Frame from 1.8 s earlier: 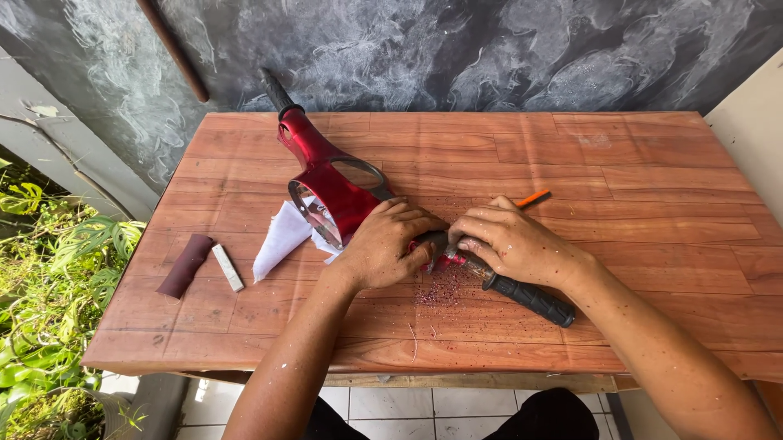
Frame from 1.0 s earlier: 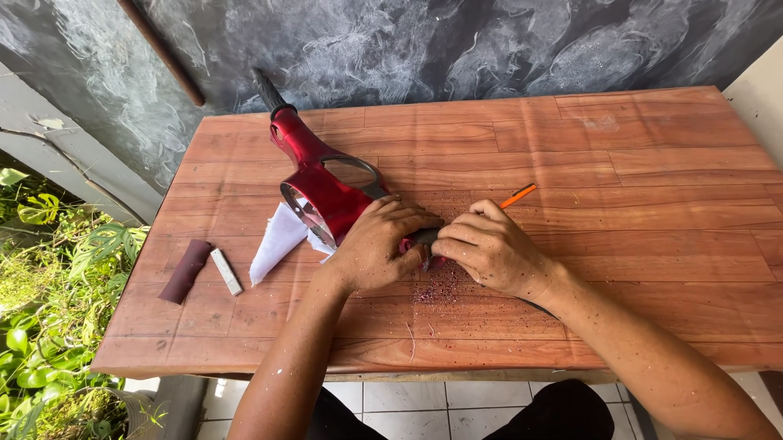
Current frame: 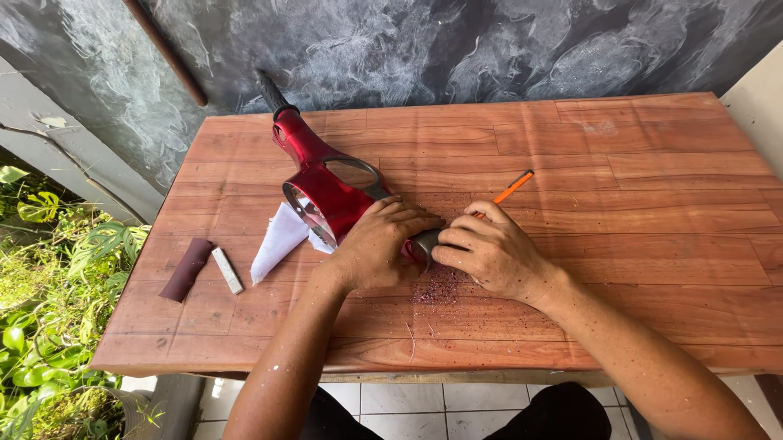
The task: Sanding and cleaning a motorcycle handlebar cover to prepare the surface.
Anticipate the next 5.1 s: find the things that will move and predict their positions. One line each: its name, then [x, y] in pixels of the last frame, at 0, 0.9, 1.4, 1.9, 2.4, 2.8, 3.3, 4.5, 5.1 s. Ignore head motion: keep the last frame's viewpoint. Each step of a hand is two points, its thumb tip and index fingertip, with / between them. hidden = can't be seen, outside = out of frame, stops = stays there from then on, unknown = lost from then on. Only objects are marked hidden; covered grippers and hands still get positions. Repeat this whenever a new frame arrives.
red motorcycle handlebar cover with black grips: [351, 205] [362, 198] [352, 190] [344, 163] [356, 151] stops
orange utility knife: [505, 193] [582, 218] [492, 199] [467, 195] [454, 188] [447, 183] hidden hidden hidden
left hand: [425, 264]/[441, 224] [452, 233]/[453, 179] [450, 201]/[438, 142] [442, 171]/[421, 116] [450, 172]/[447, 112] [447, 183]/[450, 126] [440, 185]/[438, 126] [449, 179]/[436, 149] [447, 186]/[438, 151]
right hand: [447, 247]/[436, 254] [491, 210]/[475, 201] [489, 203]/[483, 184] [465, 201]/[462, 185] [455, 200]/[452, 186] [452, 192]/[449, 183] [442, 194]/[438, 189] [447, 188]/[445, 159] [446, 200]/[447, 195]

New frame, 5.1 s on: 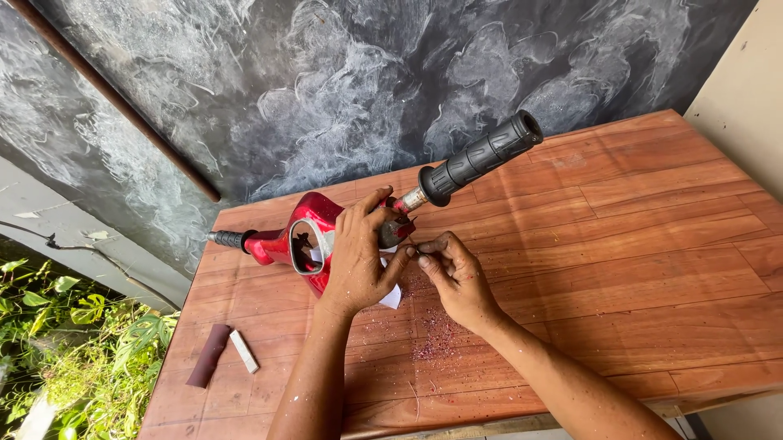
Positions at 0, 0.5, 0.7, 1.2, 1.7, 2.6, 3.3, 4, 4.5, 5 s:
red motorcycle handlebar cover with black grips: [328, 232] [327, 231] [328, 230] [326, 228] [324, 232] [319, 237] stops
left hand: [414, 248]/[396, 220] [413, 247]/[393, 221] [412, 250]/[395, 221] [411, 244]/[391, 220] [410, 243]/[389, 222] [412, 256]/[390, 227] [410, 255]/[382, 202] stops
right hand: [423, 258]/[422, 253] [420, 258]/[419, 255] [422, 259]/[421, 256] [418, 257]/[417, 257] [427, 248]/[427, 243] [413, 243]/[405, 243] [415, 246]/[404, 247] [417, 257]/[403, 253] [419, 244]/[409, 243] [434, 249]/[420, 242]

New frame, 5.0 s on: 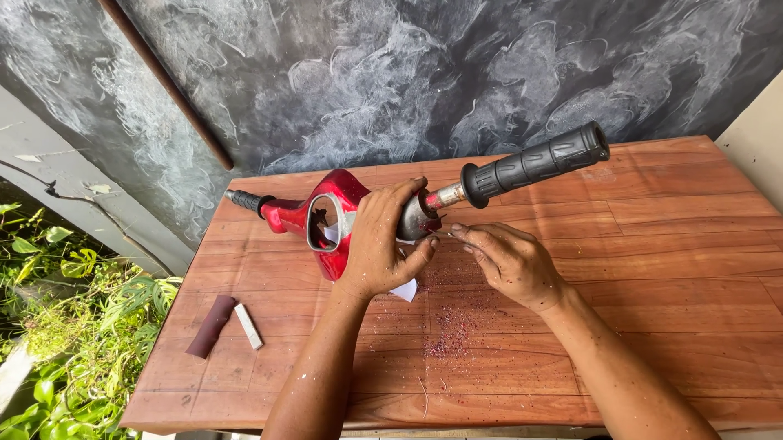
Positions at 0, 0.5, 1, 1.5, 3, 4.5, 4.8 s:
right hand: [467, 241]/[454, 233] [453, 242]/[438, 233] [449, 234]/[436, 231] [448, 234]/[442, 238] [451, 238]/[443, 242] [449, 236]/[439, 230] [451, 232]/[446, 224]

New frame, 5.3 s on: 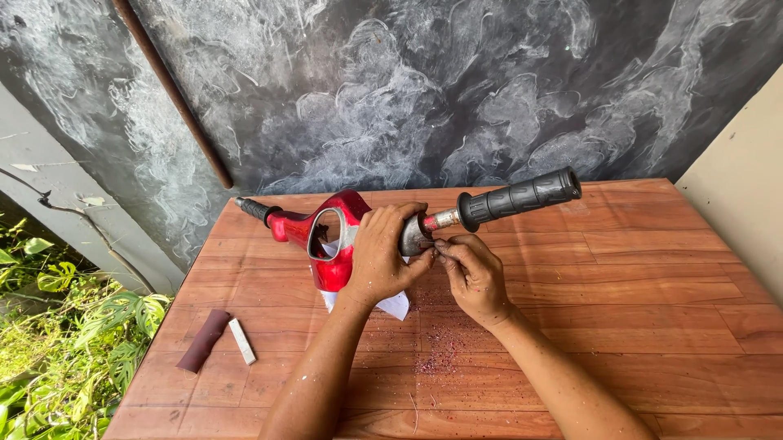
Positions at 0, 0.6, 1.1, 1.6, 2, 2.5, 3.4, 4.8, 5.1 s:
red motorcycle handlebar cover with black grips: [351, 233] [351, 233] [349, 231] [352, 231] [353, 230] [348, 229] [357, 233] [365, 253] [367, 253]
orange utility knife: hidden hidden [461, 256] [452, 273] [437, 275] [440, 260] [481, 263] [480, 270] [487, 271]
left hand: [429, 254]/[423, 210] [429, 260]/[423, 206] [423, 264]/[422, 213] [422, 273]/[426, 217] [421, 274]/[428, 218] [420, 264]/[418, 216] [433, 260]/[441, 198] [452, 275]/[461, 237] [452, 278]/[456, 245]
right hand: [444, 250]/[437, 248] [448, 257]/[442, 249] [466, 261]/[458, 250] [439, 271]/[435, 262] [430, 279]/[429, 271] [439, 268]/[437, 262] [479, 266]/[476, 256] [472, 260]/[455, 257] [470, 276]/[465, 267]

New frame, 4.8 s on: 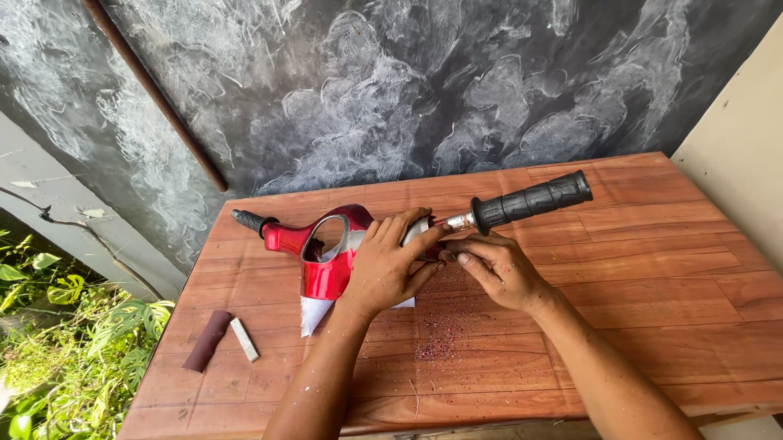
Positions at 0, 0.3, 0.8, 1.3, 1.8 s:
orange utility knife: [465, 257] [473, 258] [463, 268] [454, 274] [455, 274]
right hand: [456, 248]/[440, 246] [457, 263]/[451, 254] [452, 270]/[448, 264] [444, 275]/[443, 276] [446, 277]/[444, 278]

